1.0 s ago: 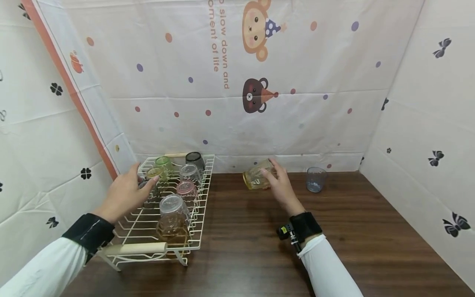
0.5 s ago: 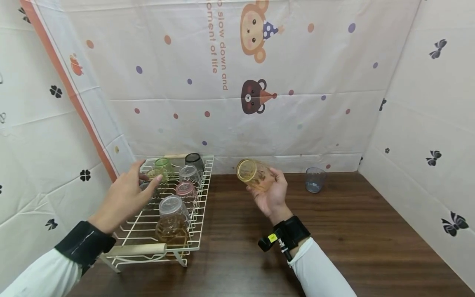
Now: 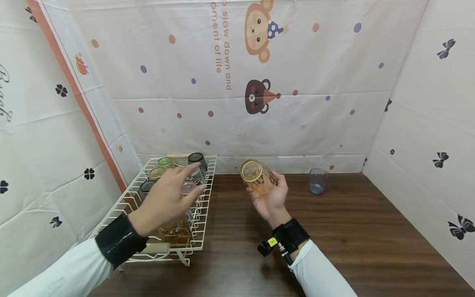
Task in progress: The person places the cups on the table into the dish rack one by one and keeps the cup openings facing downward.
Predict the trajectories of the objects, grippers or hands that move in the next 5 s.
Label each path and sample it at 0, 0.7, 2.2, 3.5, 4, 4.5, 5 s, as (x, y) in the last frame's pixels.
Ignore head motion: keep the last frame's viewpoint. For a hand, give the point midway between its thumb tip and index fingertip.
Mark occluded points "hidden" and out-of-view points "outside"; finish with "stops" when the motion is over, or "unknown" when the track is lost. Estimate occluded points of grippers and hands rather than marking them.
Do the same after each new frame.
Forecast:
large yellow glass cup: (258, 177) (251, 180) (180, 172) (138, 209) stops
left hand: (202, 176) (258, 179) (181, 166) (143, 200) (145, 202) (145, 204) (146, 199)
right hand: (264, 170) (256, 173) (290, 155) (314, 175) (315, 180) (315, 180) (312, 181)

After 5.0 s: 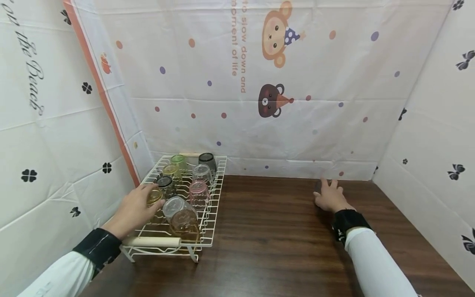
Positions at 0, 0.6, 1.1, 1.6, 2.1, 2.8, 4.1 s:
small blue glass cup: hidden (280, 187) (275, 182) (271, 186) (267, 186) (263, 192) (150, 201)
left hand: (160, 195) (175, 181) (225, 208) (260, 202) (273, 186) (269, 193) (154, 200)
right hand: (322, 186) (292, 180) (285, 176) (280, 179) (276, 182) (269, 184) (296, 167)

